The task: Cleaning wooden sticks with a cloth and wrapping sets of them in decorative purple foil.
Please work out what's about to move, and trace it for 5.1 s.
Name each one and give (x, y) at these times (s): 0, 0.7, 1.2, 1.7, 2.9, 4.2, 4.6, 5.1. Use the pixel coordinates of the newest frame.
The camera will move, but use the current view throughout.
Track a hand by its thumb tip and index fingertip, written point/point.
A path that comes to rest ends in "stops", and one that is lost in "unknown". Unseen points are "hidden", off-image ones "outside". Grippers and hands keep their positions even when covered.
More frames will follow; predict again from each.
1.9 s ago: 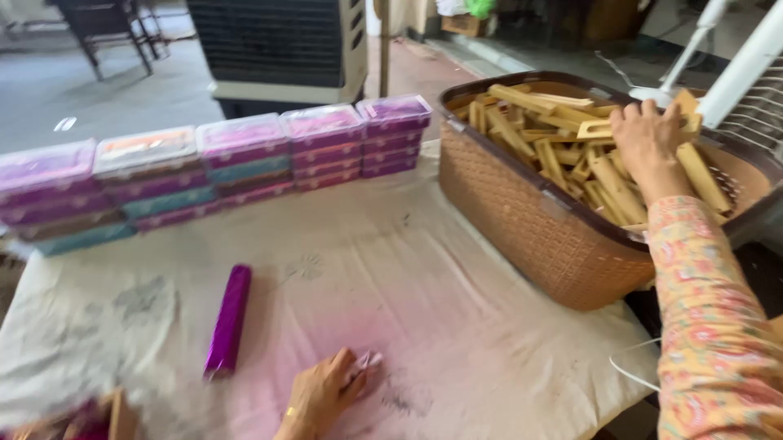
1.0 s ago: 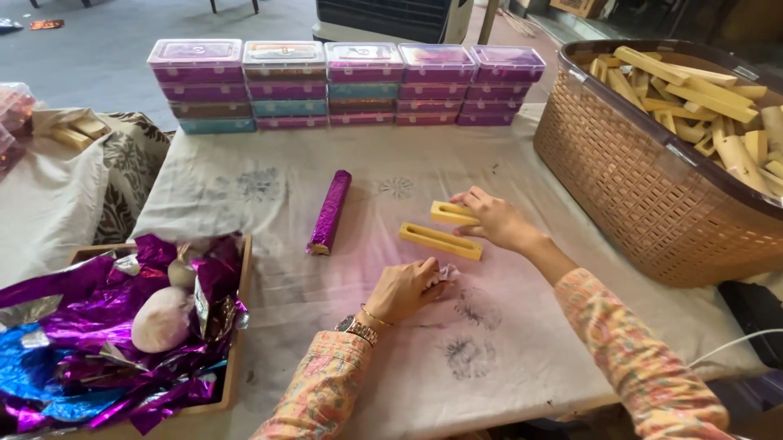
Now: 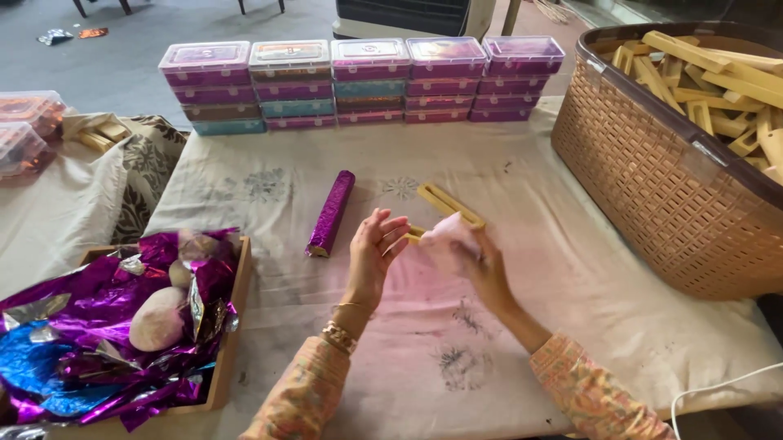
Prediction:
small pink-stained white cloth: (448, 238) (472, 236) (436, 246) (450, 246) (417, 266) (421, 272) (408, 273) (409, 273)
slotted wooden stick: (438, 241) (440, 255) (427, 264) (418, 257) (427, 255) stops
left hand: (383, 217)/(393, 209) (415, 269)/(407, 235) (417, 289)/(410, 250) (417, 291)/(399, 270) (417, 293)/(399, 269) stops
right hand: (454, 247)/(454, 236) (469, 235)/(476, 226) (450, 256)/(444, 240) (463, 253)/(449, 242) (429, 280)/(411, 259) (432, 280)/(421, 274) (425, 290)/(405, 275) (423, 287)/(407, 273)

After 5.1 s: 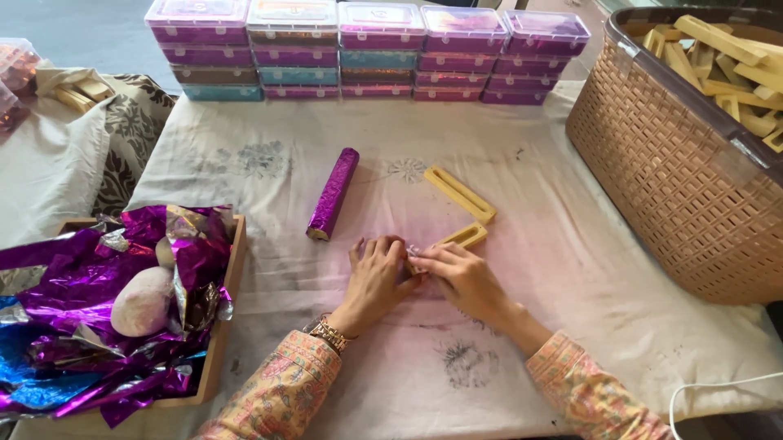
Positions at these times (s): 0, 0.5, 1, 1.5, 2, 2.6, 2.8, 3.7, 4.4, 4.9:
small pink-stained white cloth: (416, 258) (422, 258) (421, 259) (423, 257) (450, 252) (433, 249) (431, 249) (450, 248) (419, 258) (429, 252)
right hand: (430, 273)/(414, 258) (437, 269)/(418, 255) (438, 271)/(420, 260) (434, 269)/(421, 256) (453, 262)/(444, 256) (449, 260)/(429, 241) (439, 267)/(421, 252) (452, 259)/(447, 252) (428, 281)/(409, 265) (443, 271)/(424, 257)

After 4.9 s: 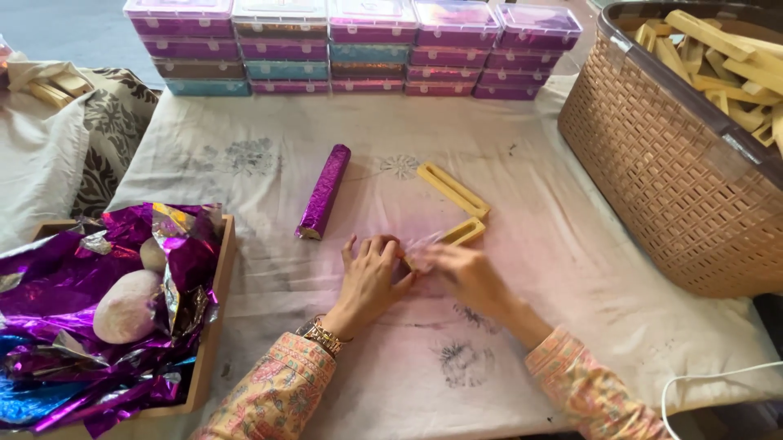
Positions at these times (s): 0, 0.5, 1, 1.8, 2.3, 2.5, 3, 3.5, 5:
small pink-stained white cloth: (422, 251) (446, 245) (456, 240) (422, 266) (419, 256) (438, 243) (448, 246) (444, 247) (412, 252)
right hand: (436, 269)/(417, 256) (447, 255)/(441, 251) (459, 241)/(452, 238) (426, 269)/(413, 258) (428, 275)/(416, 253) (443, 254)/(431, 239) (448, 255)/(440, 246) (446, 252)/(440, 244) (424, 275)/(407, 258)

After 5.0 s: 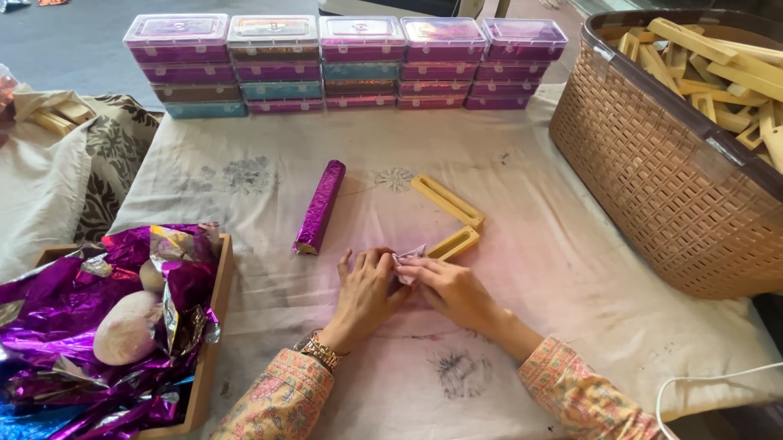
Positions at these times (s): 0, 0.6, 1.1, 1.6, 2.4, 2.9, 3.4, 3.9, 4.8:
small pink-stained white cloth: (407, 262) (420, 271) (420, 271) (409, 270) (455, 250) (446, 255) (433, 262) (412, 260) (444, 253)
right hand: (420, 284)/(403, 268) (431, 278)/(414, 272) (431, 275)/(415, 263) (422, 289)/(400, 275) (456, 250)/(454, 244) (446, 257)/(444, 248) (438, 266)/(427, 255) (418, 284)/(402, 268) (445, 261)/(442, 251)

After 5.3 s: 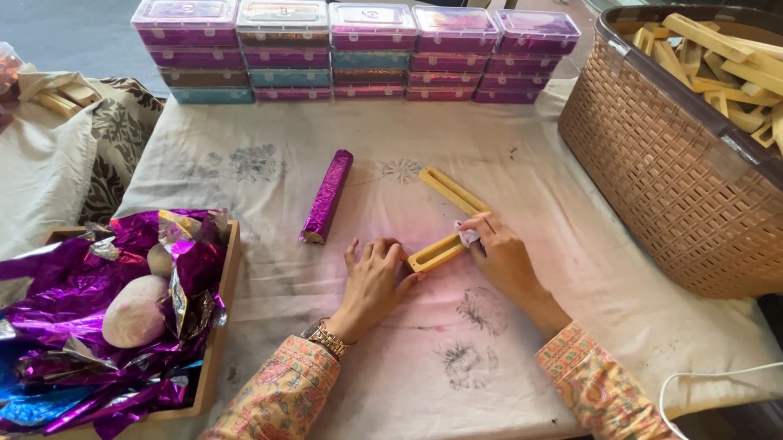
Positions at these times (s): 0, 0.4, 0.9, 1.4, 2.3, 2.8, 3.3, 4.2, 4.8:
small pink-stained white cloth: (467, 233) (444, 245) (428, 264) (425, 268) (465, 236) (453, 245) (439, 255) (443, 245) (457, 242)
right hand: (472, 241)/(467, 227) (449, 256)/(432, 238) (431, 283)/(420, 261) (436, 276)/(413, 254) (464, 246)/(458, 236) (450, 244)/(449, 231) (449, 260)/(443, 236) (450, 265)/(433, 251) (462, 253)/(449, 237)

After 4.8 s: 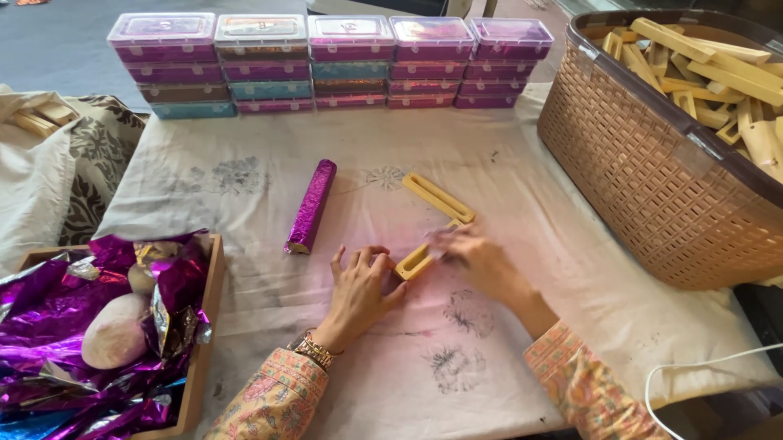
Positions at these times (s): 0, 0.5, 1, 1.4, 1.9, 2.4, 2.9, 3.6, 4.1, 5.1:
small pink-stained white cloth: (440, 247) (423, 240) (434, 241) (457, 227) (443, 241) (413, 265) (402, 267) (410, 259) (411, 261) (429, 260)
left hand: (404, 287)/(391, 266) (389, 270)/(389, 257) (395, 276)/(391, 252) (395, 278)/(392, 250) (396, 279)/(393, 252) (396, 278)/(393, 251) (397, 278)/(392, 251) (395, 275)/(390, 250) (395, 276)/(391, 253) (416, 295)/(407, 272)
right hand: (446, 258)/(432, 243) (436, 261)/(421, 234) (445, 258)/(429, 240) (460, 236)/(449, 218) (443, 254)/(434, 237) (417, 279)/(405, 258) (416, 286)/(395, 268) (418, 271)/(404, 255) (420, 275)/(402, 252) (435, 266)/(422, 252)

